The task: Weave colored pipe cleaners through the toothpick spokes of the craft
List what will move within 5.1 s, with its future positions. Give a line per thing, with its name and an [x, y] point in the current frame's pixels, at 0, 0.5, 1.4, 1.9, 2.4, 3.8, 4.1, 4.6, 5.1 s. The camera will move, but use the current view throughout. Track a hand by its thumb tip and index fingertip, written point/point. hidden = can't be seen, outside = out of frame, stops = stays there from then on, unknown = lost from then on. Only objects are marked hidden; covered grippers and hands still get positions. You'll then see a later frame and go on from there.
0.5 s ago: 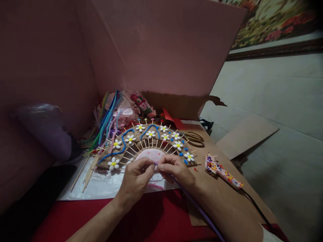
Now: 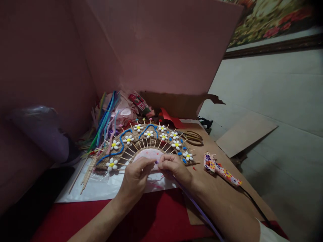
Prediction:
purple pipe cleaner: [191, 199] [192, 201] [185, 203] [187, 204] [188, 207] [188, 206] [190, 204] [189, 206] [191, 205]
left hand: [153, 165]/[156, 163] [151, 167]/[155, 169] [153, 164]/[156, 166] [152, 167]/[155, 172] [154, 163]/[155, 168] [152, 167]/[157, 166] [151, 167]/[153, 171] [154, 163]/[154, 168] [152, 168]/[157, 169]
right hand: [159, 166]/[161, 169] [160, 169]/[162, 173] [155, 167]/[158, 172] [157, 170]/[160, 175] [155, 166]/[156, 174] [157, 169]/[160, 175] [158, 170]/[159, 175] [155, 168]/[156, 175] [158, 170]/[160, 175]

